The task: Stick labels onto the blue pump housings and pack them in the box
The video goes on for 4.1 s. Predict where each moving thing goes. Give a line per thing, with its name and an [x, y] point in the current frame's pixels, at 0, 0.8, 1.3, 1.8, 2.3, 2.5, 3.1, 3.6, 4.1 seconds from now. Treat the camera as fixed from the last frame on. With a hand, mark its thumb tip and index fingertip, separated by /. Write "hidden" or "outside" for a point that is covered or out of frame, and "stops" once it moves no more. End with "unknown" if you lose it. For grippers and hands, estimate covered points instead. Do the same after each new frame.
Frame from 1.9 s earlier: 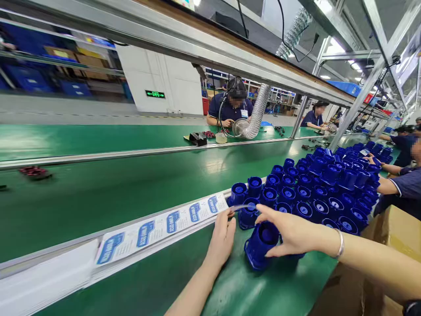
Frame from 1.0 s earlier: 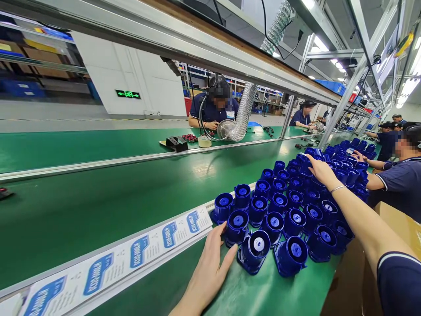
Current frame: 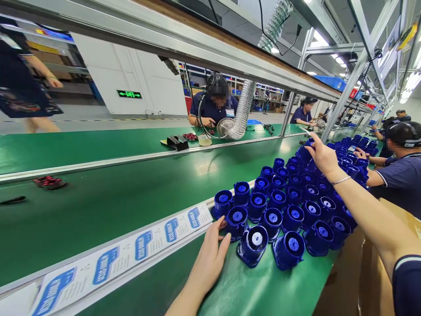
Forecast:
blue pump housing: [253, 245] [215, 271] [210, 290] outside outside outside outside outside outside
blue and white product label: [306, 131] [268, 160] [192, 218] [85, 298] outside outside [184, 299] [170, 314] outside
left hand: [227, 234]/[225, 218] [202, 300]/[190, 263] [181, 313]/[193, 296] outside outside outside outside outside outside
right hand: [307, 148]/[312, 133] [214, 270]/[184, 264] [198, 261]/[207, 255] outside outside outside [185, 303]/[195, 278] [179, 305]/[182, 300] outside/[180, 284]

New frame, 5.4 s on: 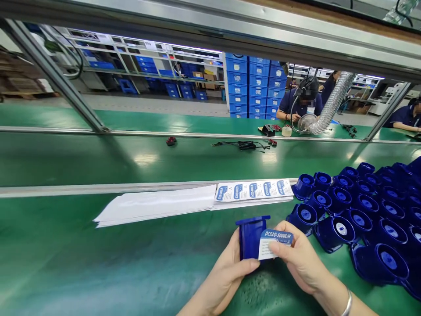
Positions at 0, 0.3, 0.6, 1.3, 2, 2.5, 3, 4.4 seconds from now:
blue pump housing: [252, 239] [254, 238] [256, 239] [251, 247] [250, 244] [252, 239] [254, 235] [255, 239]
blue and white product label: [275, 244] [276, 243] [275, 243] [271, 256] [279, 252] [272, 243] stops
left hand: [260, 257]/[258, 223] [257, 251]/[258, 223] [257, 251]/[257, 223] [253, 233]/[254, 223] [253, 245]/[253, 225] [255, 255]/[254, 218] [259, 247]/[254, 218] [258, 252]/[257, 223]
right hand: [271, 245]/[278, 242] [269, 246]/[278, 245] [268, 247]/[276, 243] [264, 262]/[275, 254] [272, 257]/[279, 250] [267, 247]/[277, 242] [269, 244]/[275, 236] [267, 244]/[276, 242]

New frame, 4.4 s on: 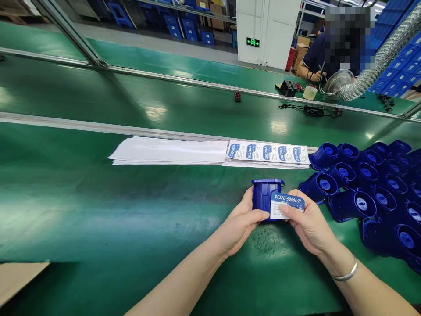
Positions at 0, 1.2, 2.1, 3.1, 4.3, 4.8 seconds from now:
blue and white product label: [286, 205] [287, 207] [286, 207] [288, 206] [278, 201] [282, 211]
left hand: [270, 212]/[269, 185] [271, 212]/[268, 185] [277, 212]/[269, 185] [277, 214]/[269, 185] [268, 196]/[262, 183] [276, 207]/[266, 187]
right hand: [282, 206]/[288, 205] [281, 206]/[288, 206] [281, 208]/[289, 207] [282, 206]/[288, 206] [296, 199]/[294, 206] [296, 203]/[307, 222]

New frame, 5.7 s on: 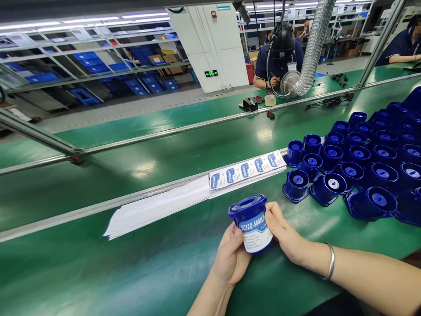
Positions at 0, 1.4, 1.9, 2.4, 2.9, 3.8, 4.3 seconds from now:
blue pump housing: [252, 224] [268, 228] [268, 222] [263, 232] [264, 225] [262, 231] [263, 232]
blue and white product label: [255, 232] [266, 232] [265, 225] [261, 237] [262, 230] [259, 238] [263, 239]
left hand: [242, 226]/[253, 215] [273, 241]/[273, 217] [258, 219]/[268, 210] [256, 216]/[264, 210] [278, 239]/[269, 210] [271, 229]/[268, 215] [266, 224]/[266, 212]
right hand: [265, 211]/[266, 219] [271, 203]/[270, 188] [269, 198]/[267, 188] [268, 219]/[262, 197] [272, 208]/[267, 188] [269, 215]/[264, 193] [269, 217]/[263, 193]

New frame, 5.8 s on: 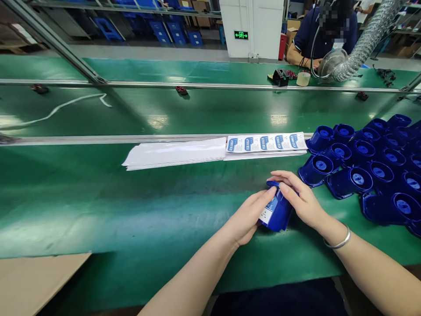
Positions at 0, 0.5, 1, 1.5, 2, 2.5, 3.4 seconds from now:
blue pump housing: [277, 207] [278, 209] [284, 201] [279, 185] [245, 183] [122, 179] [151, 190]
blue and white product label: [268, 210] [271, 212] [279, 205] [272, 186] hidden hidden hidden
left hand: [277, 187]/[283, 197] [288, 207]/[286, 198] [292, 241]/[290, 191] [283, 203]/[269, 173] [251, 179]/[240, 164] [194, 164]/[176, 149] [256, 152]/[251, 149]
right hand: [280, 187]/[272, 175] [280, 188]/[268, 185] [293, 178]/[277, 176] [296, 172]/[284, 167] [287, 177]/[284, 165] [273, 188]/[268, 178] [276, 181]/[270, 178]

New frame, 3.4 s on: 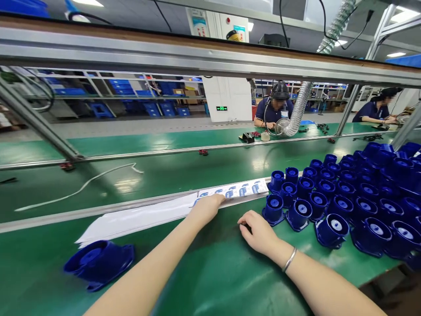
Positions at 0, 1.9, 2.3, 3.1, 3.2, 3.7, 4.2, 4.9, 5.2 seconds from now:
label sheet with white backing: [232, 191] [246, 285] [248, 289] [247, 285] [248, 286] [249, 287] [249, 291] [243, 286] [234, 290]
right hand: [243, 228]/[238, 226] [275, 306]/[271, 301] [267, 308]/[266, 308] [253, 306]/[259, 310] [252, 304]/[260, 310] [255, 295]/[261, 299] [262, 300]/[270, 306] [273, 295]/[280, 296] [275, 291]/[284, 297]

